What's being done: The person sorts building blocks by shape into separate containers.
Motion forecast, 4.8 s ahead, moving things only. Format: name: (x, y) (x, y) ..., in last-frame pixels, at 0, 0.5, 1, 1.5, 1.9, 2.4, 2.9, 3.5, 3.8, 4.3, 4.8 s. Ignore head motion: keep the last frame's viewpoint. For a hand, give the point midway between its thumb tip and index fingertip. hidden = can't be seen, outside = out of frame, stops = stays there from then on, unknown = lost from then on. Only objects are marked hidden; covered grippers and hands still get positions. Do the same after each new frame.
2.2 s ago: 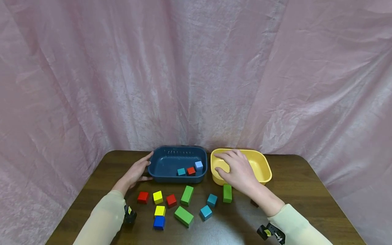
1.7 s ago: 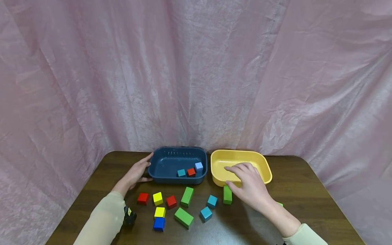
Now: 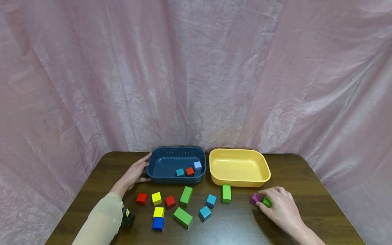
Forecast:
purple cube: (256, 199) (257, 198) (257, 198) (257, 199) (257, 199) (255, 190) (246, 179) (232, 166) (225, 161) (216, 158) (208, 157)
right hand: (255, 198) (253, 197) (253, 198) (253, 198) (253, 197) (252, 188) (244, 178) (231, 165) (223, 161) (214, 157) (205, 157)

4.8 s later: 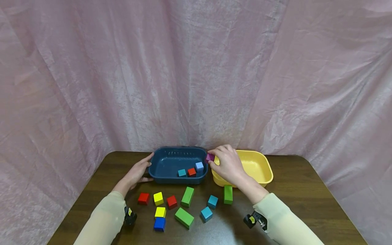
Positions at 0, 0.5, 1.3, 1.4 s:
purple cube: (210, 158) (204, 161) (196, 173) (196, 173)
right hand: (207, 157) (200, 159) stops

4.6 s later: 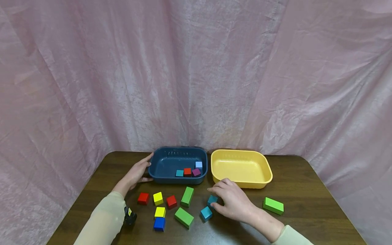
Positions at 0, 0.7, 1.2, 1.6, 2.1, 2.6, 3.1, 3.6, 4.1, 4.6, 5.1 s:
teal cube: (206, 214) (206, 214) (206, 214) (206, 215) (206, 215) (205, 210) (203, 199) (202, 178) (203, 161) (201, 155) (198, 155)
right hand: (207, 196) (203, 210) (202, 212) (203, 213) (202, 213) (202, 209) (200, 198) (199, 177) (200, 161) (198, 154) (195, 155)

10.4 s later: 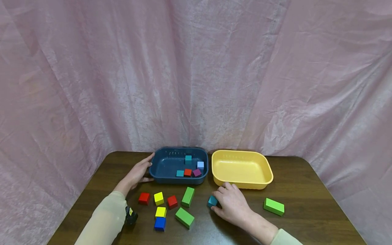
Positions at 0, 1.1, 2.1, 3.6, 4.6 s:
teal cube: (213, 201) (212, 202) (213, 195) (211, 158) (200, 153)
right hand: (210, 200) (212, 201) (211, 194) (209, 157) (198, 153)

